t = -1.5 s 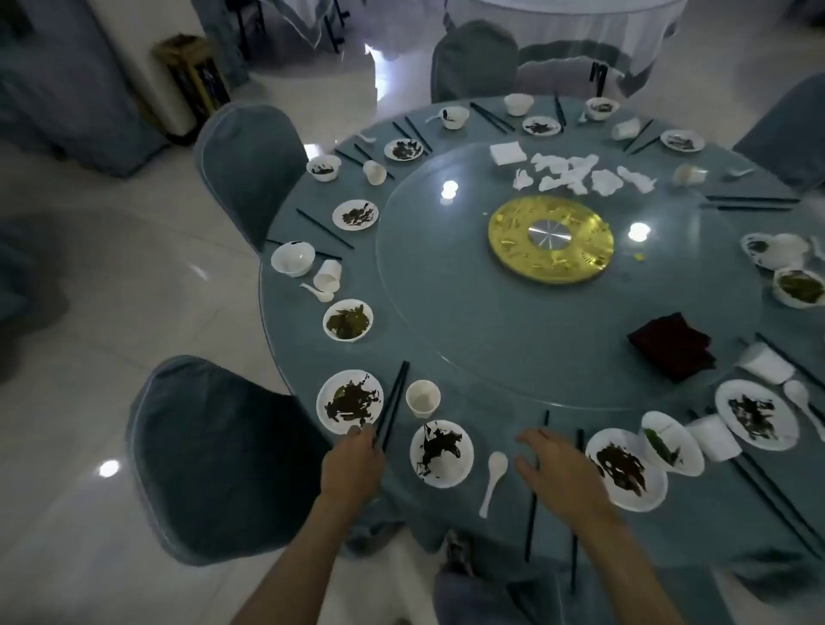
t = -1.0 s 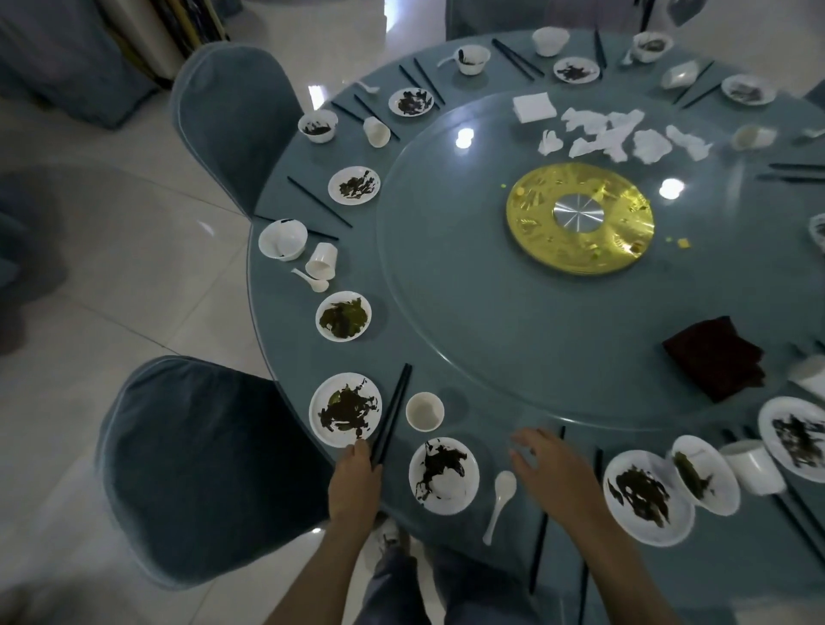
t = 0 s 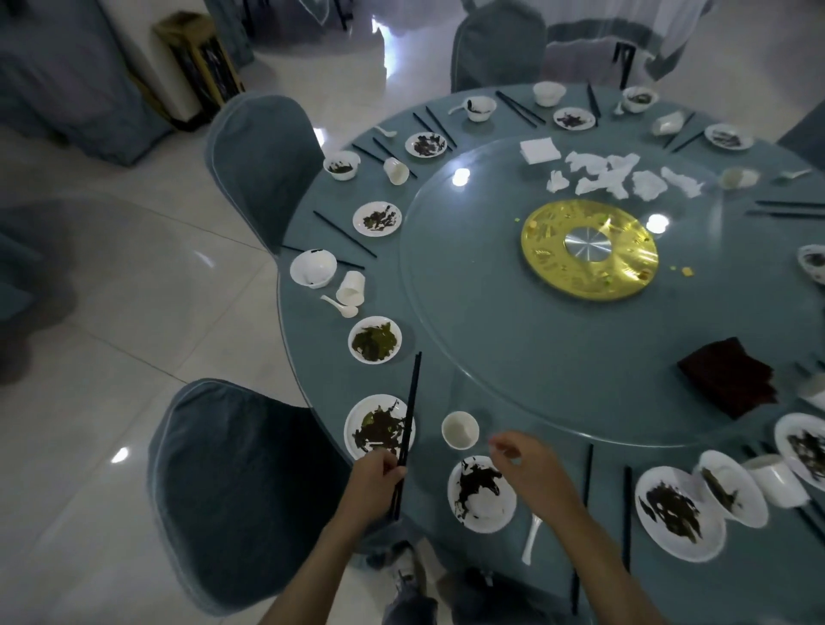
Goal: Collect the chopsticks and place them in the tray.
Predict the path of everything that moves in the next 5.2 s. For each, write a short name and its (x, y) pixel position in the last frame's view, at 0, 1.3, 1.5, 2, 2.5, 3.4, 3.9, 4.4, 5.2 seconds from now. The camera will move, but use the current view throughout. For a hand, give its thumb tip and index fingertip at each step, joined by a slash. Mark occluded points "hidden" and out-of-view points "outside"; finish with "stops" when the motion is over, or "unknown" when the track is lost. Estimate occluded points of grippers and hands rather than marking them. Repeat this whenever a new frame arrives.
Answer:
bundle of black chopsticks: (407, 434) (460, 483) (462, 477) (498, 474) (488, 470) (340, 452) (261, 404) (157, 334) (184, 238)
left hand: (401, 469)/(395, 476) (405, 452)/(410, 449) (407, 430)/(418, 422) (457, 417)/(472, 412) (466, 435)/(462, 419) (345, 445)/(352, 434) (267, 402)/(272, 395) (160, 330)/(172, 327) (187, 237)/(197, 237)
right hand: (491, 449)/(486, 446) (463, 459)/(461, 450) (469, 466)/(464, 458) (497, 469)/(490, 456) (483, 471)/(478, 462) (346, 487)/(350, 480) (334, 428)/(332, 429) (259, 352)/(268, 342) (286, 273)/(293, 270)

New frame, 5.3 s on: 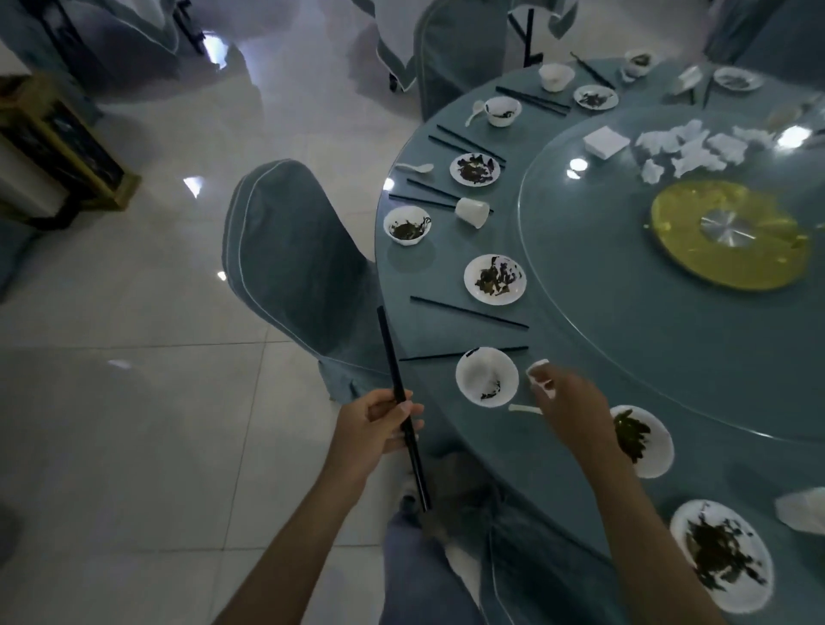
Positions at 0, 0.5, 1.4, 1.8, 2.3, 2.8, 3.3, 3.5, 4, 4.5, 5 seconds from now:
bundle of black chopsticks: (404, 410) (405, 330) (384, 281) (374, 252) (367, 243) (363, 216) (375, 212) (371, 215) (329, 179) (254, 132) (306, 116)
black chopstick: (464, 353) (466, 358) (446, 273) (400, 263) hidden hidden hidden hidden hidden hidden hidden
black chopstick: (469, 312) (469, 312) (469, 312) (469, 312) (469, 312) (469, 312) (471, 312) (477, 313) (414, 219) (276, 153) hidden
left hand: (404, 407)/(409, 399) (404, 325)/(408, 322) (385, 279)/(389, 277) (375, 249)/(379, 250) (363, 241)/(368, 238) (363, 216)/(368, 212) (376, 212)/(380, 210) (372, 213)/(379, 211) (329, 179)/(338, 179) (254, 127)/(264, 130) (308, 116)/(315, 120)
right hand: (536, 385)/(535, 379) (516, 350)/(510, 345) (468, 311)/(470, 313) (392, 293)/(393, 300) (366, 288)/(362, 285) (453, 298)/(444, 306) (451, 301)/(446, 308) (458, 300)/(449, 306) (388, 218)/(387, 218) (253, 144)/(258, 142) (301, 123)/(300, 118)

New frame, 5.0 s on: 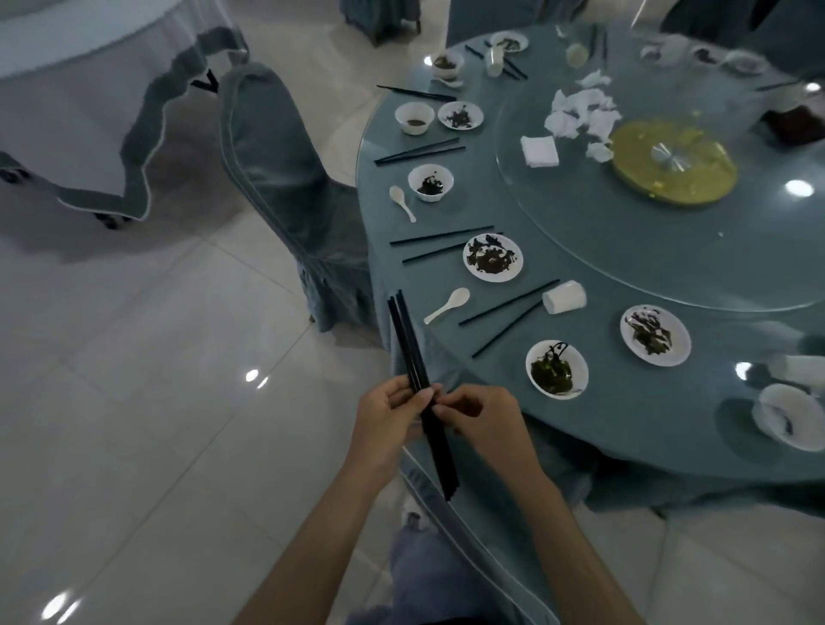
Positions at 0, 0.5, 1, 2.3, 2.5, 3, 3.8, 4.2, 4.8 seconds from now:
bundle of black chopsticks: (424, 396) (401, 310) (379, 267) (477, 209) (480, 206) (463, 199) (443, 184) (432, 180) (399, 174)
black chopstick: (509, 302) (509, 302) (509, 302) (504, 237) (485, 231) hidden hidden hidden hidden
black chopstick: (513, 325) (513, 325) (513, 325) (513, 325) (513, 325) (513, 325) (516, 265) (452, 207) hidden
left hand: (427, 392)/(430, 386) (401, 308)/(407, 303) (381, 266)/(386, 266) (482, 207)/(490, 208) (482, 205)/(492, 205) (469, 200)/(474, 201) (446, 184)/(452, 185) (437, 180)/(444, 181) (404, 174)/(407, 176)
right hand: (435, 410)/(435, 406) (404, 337)/(411, 325) (429, 324)/(425, 319) (483, 242)/(482, 243) (471, 229)/(470, 231) (473, 236)/(472, 236) (490, 266)/(487, 264) (432, 207)/(433, 211) (411, 205)/(409, 209)

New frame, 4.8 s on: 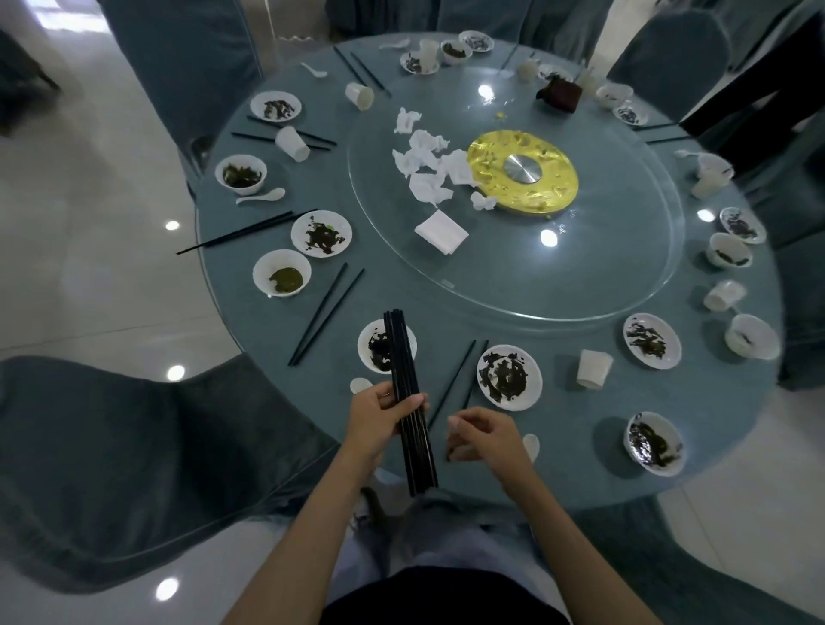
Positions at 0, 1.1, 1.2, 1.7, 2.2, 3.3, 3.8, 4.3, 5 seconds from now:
bundle of black chopsticks: (409, 402) (419, 365) (430, 358) (429, 367) (396, 360) (325, 367) (319, 374) (313, 429) (143, 464)
black chopstick: (468, 397) (465, 350) (457, 349) (437, 389) hidden hidden hidden hidden hidden
black chopstick: (447, 392) (447, 392) (447, 392) (447, 392) (447, 392) (441, 396) (409, 363) (341, 439) hidden
left hand: (420, 400)/(417, 395) (431, 362)/(423, 354) (441, 355)/(436, 350) (437, 367)/(431, 357) (403, 359)/(400, 349) (352, 334)/(350, 348) (340, 345)/(356, 354) (333, 388)/(353, 393) (169, 415)/(183, 433)
right hand: (453, 426)/(453, 430) (465, 382)/(468, 386) (464, 380)/(467, 382) (450, 401)/(454, 404) (391, 399)/(386, 413) (430, 411)/(440, 426) (401, 384)/(403, 386) (343, 447)/(344, 446) (276, 444)/(282, 450)

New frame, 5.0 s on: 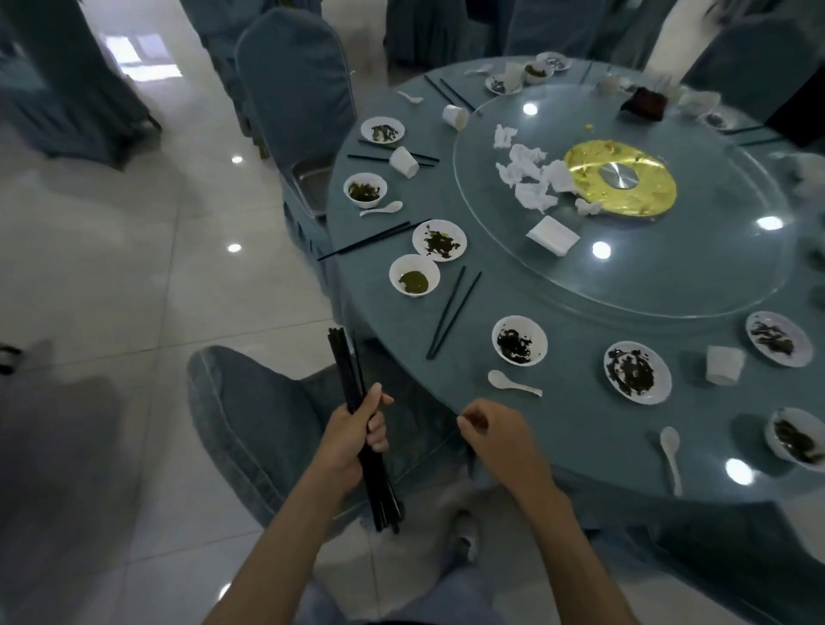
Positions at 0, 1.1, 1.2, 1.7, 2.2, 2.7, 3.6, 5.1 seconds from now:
bundle of black chopsticks: (363, 429) (253, 310) (263, 303) (283, 283) (265, 245) (222, 189) (280, 156) (304, 130)
pair of black chopsticks: (452, 313) (450, 312) (452, 313) (459, 315) (422, 286) (279, 206) (341, 173) (346, 148)
left hand: (381, 387)/(391, 404) (283, 288)/(279, 300) (292, 283)/(290, 295) (313, 267)/(315, 281) (293, 229)/(306, 238) (245, 174)/(255, 184) (306, 147)/(310, 163) (327, 124)/(332, 125)
right hand: (459, 419)/(464, 425) (427, 338)/(438, 343) (430, 333)/(446, 341) (443, 335)/(444, 349) (393, 297)/(385, 303) (250, 212)/(244, 216) (323, 181)/(325, 175) (320, 138)/(329, 144)

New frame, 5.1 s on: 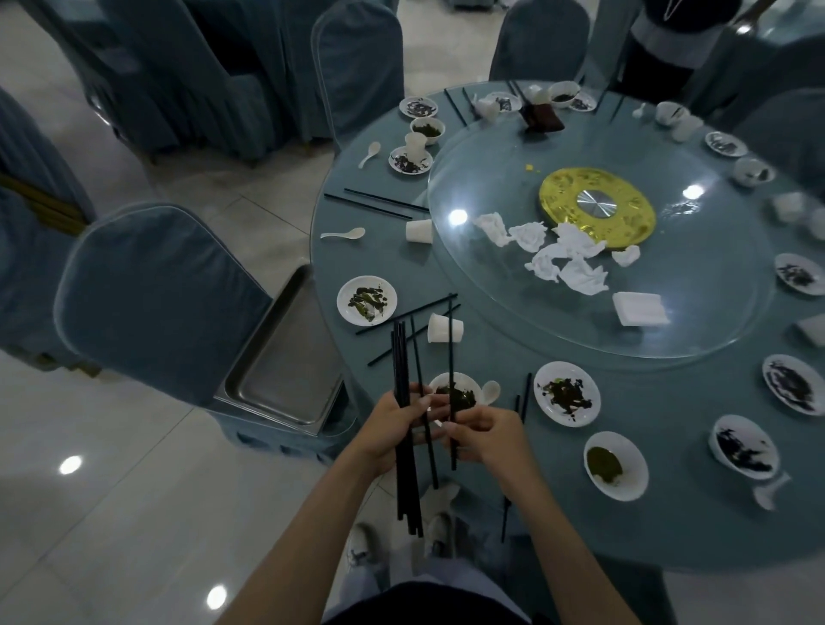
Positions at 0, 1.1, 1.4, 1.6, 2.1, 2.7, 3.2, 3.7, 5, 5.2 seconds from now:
bundle of black chopsticks: (405, 429) (421, 421) (406, 425) (405, 430) (414, 433) (428, 425) (433, 428) (441, 430) (358, 371) (323, 355)
pair of black chopsticks: (517, 438) (517, 438) (516, 450) (514, 453) (506, 445) (517, 406) (446, 408) (451, 424) hidden hidden
left hand: (431, 398)/(435, 394) (436, 382)/(439, 392) (423, 378)/(424, 401) (418, 381)/(416, 406) (437, 397)/(439, 404) (453, 391)/(464, 397) (463, 388)/(478, 396) (474, 389)/(481, 398) (358, 333)/(359, 355) (341, 323)/(334, 347)
right hand: (445, 427)/(451, 420) (451, 443)/(448, 452) (511, 456)/(517, 466) (507, 454)/(527, 475) (506, 454)/(524, 465) (519, 403)/(519, 394) (481, 391)/(471, 385) (465, 406)/(467, 407) (429, 370)/(405, 385) (393, 355)/(370, 367)

